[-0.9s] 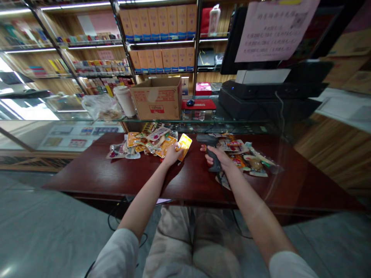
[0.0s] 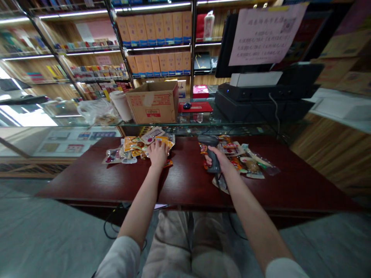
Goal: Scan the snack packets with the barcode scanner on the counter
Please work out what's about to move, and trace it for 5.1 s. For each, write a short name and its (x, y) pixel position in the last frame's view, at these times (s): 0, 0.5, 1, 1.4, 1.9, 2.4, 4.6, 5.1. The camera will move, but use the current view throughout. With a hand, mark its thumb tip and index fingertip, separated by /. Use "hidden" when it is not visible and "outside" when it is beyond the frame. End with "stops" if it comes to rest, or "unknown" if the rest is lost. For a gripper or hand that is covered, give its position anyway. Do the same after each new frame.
black barcode scanner: (212, 149) (235, 153) (236, 155) (236, 155) (215, 152) (203, 150) (241, 149) (242, 149)
red-orange meat snack packet: hidden (208, 146) (203, 143) (199, 142) (175, 128) (168, 126) (177, 156) (177, 156)
white snack packet with red dot: hidden hidden hidden hidden hidden (210, 136) (209, 139) (186, 135)
left hand: (167, 146)/(166, 145) (186, 143)/(187, 140) unknown
right hand: (207, 147)/(202, 149) (227, 141)/(225, 142) (230, 143)/(227, 144) (230, 143)/(227, 144) (209, 143)/(206, 145) (201, 152)/(198, 152) (236, 144)/(236, 148) (237, 145)/(236, 149)

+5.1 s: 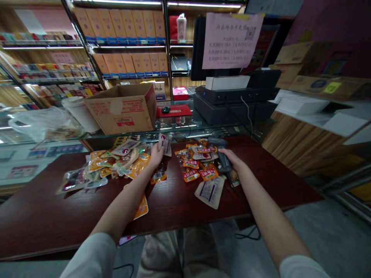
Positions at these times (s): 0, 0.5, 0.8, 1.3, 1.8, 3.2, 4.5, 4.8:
black barcode scanner: (222, 154) (211, 151) (200, 155) (200, 153) (212, 153) (213, 151) (210, 154) (216, 154)
white snack packet with red dot: (165, 144) (164, 142) (162, 149) (154, 151) (156, 151) (166, 154) stops
red-orange meat snack packet: hidden hidden hidden (183, 157) (183, 157) (185, 153) (153, 148) (153, 151)
left hand: (163, 147)/(163, 144) (164, 145)/(164, 140) (161, 152)/(162, 147) (154, 156)/(153, 147) (161, 162)/(163, 155) (187, 154)/(181, 152) (164, 148)/(157, 138) (173, 161)/(171, 154)
right hand: (217, 150)/(217, 153) (205, 144)/(203, 144) (193, 150)/(190, 151) (195, 151)/(192, 152) (207, 145)/(204, 145) (208, 145)/(207, 145) (205, 148)/(202, 148) (209, 147)/(208, 147)

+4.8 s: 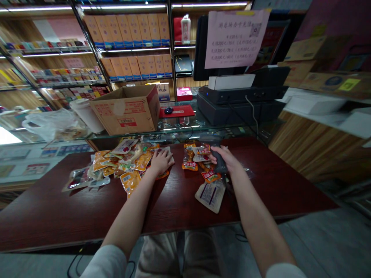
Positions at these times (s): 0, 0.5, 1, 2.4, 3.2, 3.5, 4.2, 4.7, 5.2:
black barcode scanner: (217, 155) (226, 155) (224, 152) (219, 156) (234, 151) (230, 151) (213, 155) (214, 155) (218, 154)
red-orange meat snack packet: (153, 152) (146, 162) stops
red-orange meat snack packet: (189, 157) (189, 157) (181, 150) (163, 149) (169, 154) stops
orange meat snack packet: hidden (206, 144) (206, 144) (206, 144) (208, 145) (200, 143) (181, 146) (175, 148) (168, 148)
left hand: (174, 162)/(173, 155) (181, 154)/(176, 154) (183, 158)/(178, 153) (172, 159)/(171, 156) (209, 154)/(201, 151) (198, 154)/(193, 147) (176, 163)/(177, 151) (172, 163)/(173, 150) (175, 164)/(175, 160)
right hand: (210, 148)/(209, 148) (217, 146)/(216, 145) (216, 147)/(214, 146) (210, 147)/(210, 147) (227, 145)/(227, 145) (222, 146)/(221, 146) (207, 150)/(204, 149) (208, 150)/(206, 149) (210, 149)/(209, 148)

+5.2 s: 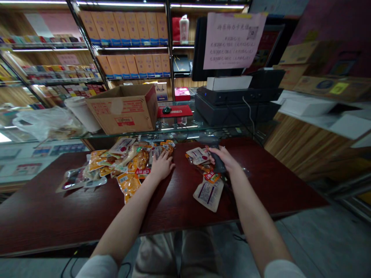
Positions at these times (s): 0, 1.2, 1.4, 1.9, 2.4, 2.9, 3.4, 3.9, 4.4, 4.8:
black barcode scanner: (216, 154) (225, 151) (225, 150) (198, 156) (196, 158) (224, 152) (230, 156) (224, 152) (216, 151) (199, 155)
white snack packet with red dot: (196, 156) (182, 146) (181, 145) (163, 145) (163, 144) (156, 150) (153, 152) stops
red-orange meat snack packet: hidden (203, 168) (203, 168) (203, 168) (203, 168) (203, 168) (203, 168) (197, 163) (179, 148) (168, 144)
right hand: (208, 149)/(207, 148) (222, 146)/(219, 147) (220, 146)/(218, 146) (191, 154)/(188, 154) (190, 156)/(188, 157) (218, 148)/(214, 148) (228, 151)/(223, 152) (222, 147)/(218, 148) (210, 146)/(208, 145) (192, 149)/(190, 147)

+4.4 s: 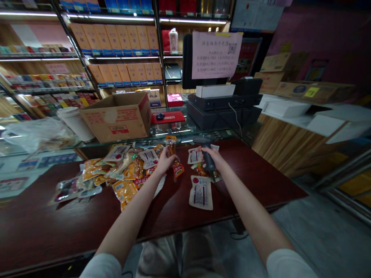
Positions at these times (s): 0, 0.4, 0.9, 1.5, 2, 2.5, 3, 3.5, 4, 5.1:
black barcode scanner: (207, 154) (191, 157) (194, 156) (222, 152) (223, 153) (224, 155) (222, 154) (211, 157) (207, 160) (229, 155)
red-orange meat snack packet: (173, 152) (162, 149) (160, 151) (139, 157) (144, 154) (141, 161) stops
white snack packet with red dot: (195, 156) (195, 156) (195, 156) (195, 156) (195, 156) (194, 154) (194, 152) (177, 154) (174, 157) (156, 155)
left hand: (176, 155)/(172, 145) (164, 159)/(161, 150) (163, 160)/(159, 149) (145, 159)/(142, 152) (142, 158)/(140, 154) unknown
right hand: (201, 149)/(199, 148) (184, 153)/(182, 151) (188, 152)/(186, 152) (217, 147)/(212, 149) (220, 149)/(214, 151) (221, 150)/(217, 150) (219, 150)/(215, 151) (207, 156)/(203, 155) (204, 159)/(200, 157) (224, 151)/(221, 150)

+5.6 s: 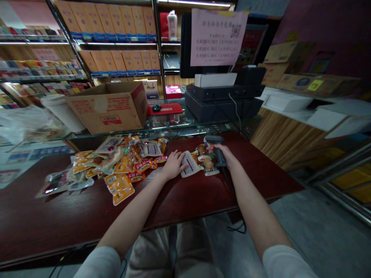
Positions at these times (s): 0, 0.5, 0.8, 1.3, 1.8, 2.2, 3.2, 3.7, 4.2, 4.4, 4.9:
black barcode scanner: (218, 151) (217, 148) (208, 151) (205, 153) (204, 154) (214, 149) (223, 147) (219, 146) (212, 150) stops
larger white packet with purple label: (188, 164) (174, 151) (171, 150) (169, 147) (169, 149) (145, 144) (147, 149) stops
green-edged clear snack packet: (198, 158) (198, 158) (198, 158) (198, 158) (198, 158) (198, 158) (195, 159) (185, 145) (182, 141) stops
left hand: (187, 165)/(187, 154) (176, 153)/(167, 147) (171, 150)/(164, 146) (168, 150)/(163, 143) (169, 151)/(163, 142) (150, 146)/(149, 138) (194, 159)/(188, 153) (188, 148)/(181, 137) (179, 141)/(172, 141) stops
right hand: (213, 146)/(211, 145) (212, 146)/(209, 145) (204, 150)/(201, 149) (201, 153)/(197, 151) (200, 155)/(199, 154) (210, 146)/(206, 146) (218, 143)/(217, 143) (215, 143)/(212, 144) (208, 148)/(207, 148) stops

